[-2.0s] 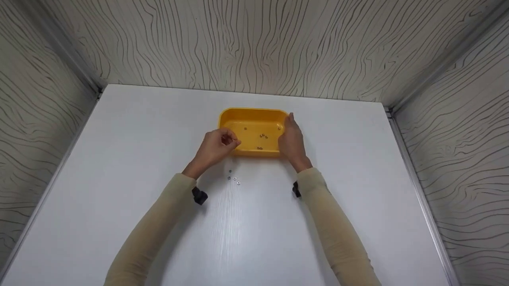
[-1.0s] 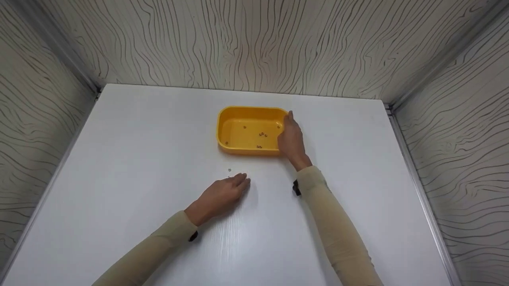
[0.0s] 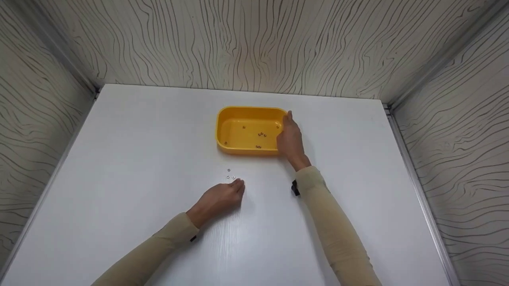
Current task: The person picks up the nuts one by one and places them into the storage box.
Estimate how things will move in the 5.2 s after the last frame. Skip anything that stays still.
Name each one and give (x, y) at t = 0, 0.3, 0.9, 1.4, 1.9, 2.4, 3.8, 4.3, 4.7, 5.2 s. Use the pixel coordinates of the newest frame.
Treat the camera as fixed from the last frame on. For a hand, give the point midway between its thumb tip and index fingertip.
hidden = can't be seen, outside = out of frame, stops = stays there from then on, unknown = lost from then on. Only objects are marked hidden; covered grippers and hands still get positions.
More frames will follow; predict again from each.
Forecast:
left hand: (244, 192) (242, 193) (248, 185) (250, 174) (255, 162) (254, 143) (248, 130) (247, 128) (250, 139) (245, 167)

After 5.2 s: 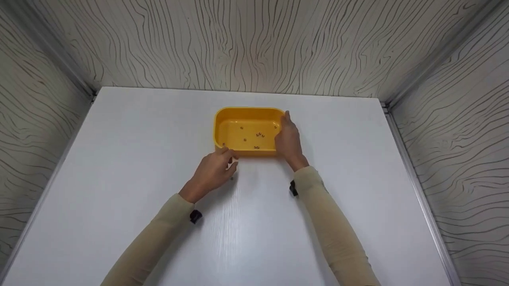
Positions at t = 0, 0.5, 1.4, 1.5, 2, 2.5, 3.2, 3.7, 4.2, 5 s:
left hand: (243, 168) (240, 183) (238, 187) (237, 188) (237, 188) (239, 185) (246, 176) (249, 169) (251, 156) (252, 134)

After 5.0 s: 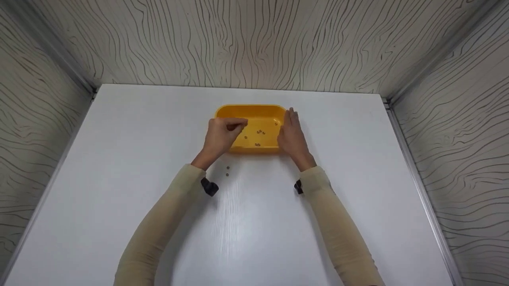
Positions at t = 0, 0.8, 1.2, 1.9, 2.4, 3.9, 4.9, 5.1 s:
left hand: (252, 131) (251, 127) (247, 127) (242, 125) (246, 130) (235, 183) (231, 187) (231, 187)

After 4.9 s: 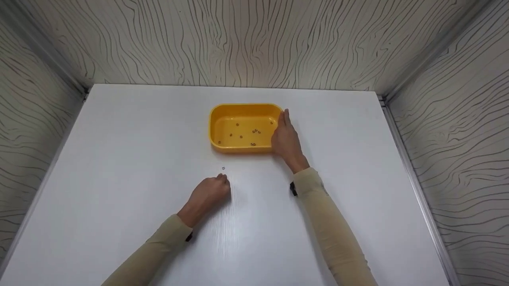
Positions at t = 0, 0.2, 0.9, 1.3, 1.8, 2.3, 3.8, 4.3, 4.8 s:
left hand: (226, 188) (227, 187) (227, 187) (231, 182) (240, 169) (245, 149) (247, 122) (243, 121) (242, 120)

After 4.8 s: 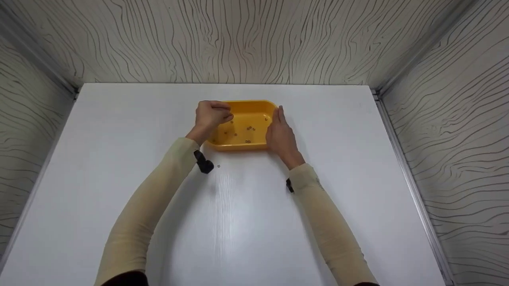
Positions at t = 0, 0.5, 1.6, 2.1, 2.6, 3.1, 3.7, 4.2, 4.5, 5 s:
left hand: (236, 117) (236, 117) (230, 143) (231, 160) (230, 169) (224, 173) stops

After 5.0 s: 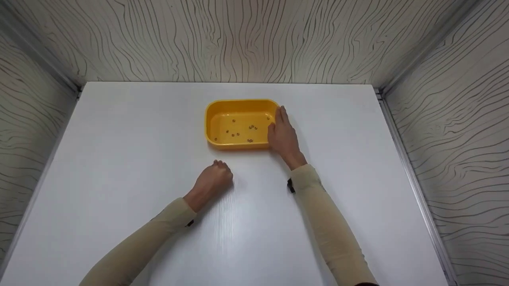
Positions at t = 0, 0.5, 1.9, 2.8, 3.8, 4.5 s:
left hand: (227, 173) (228, 171) (242, 150) (244, 132) (241, 122) (242, 118)

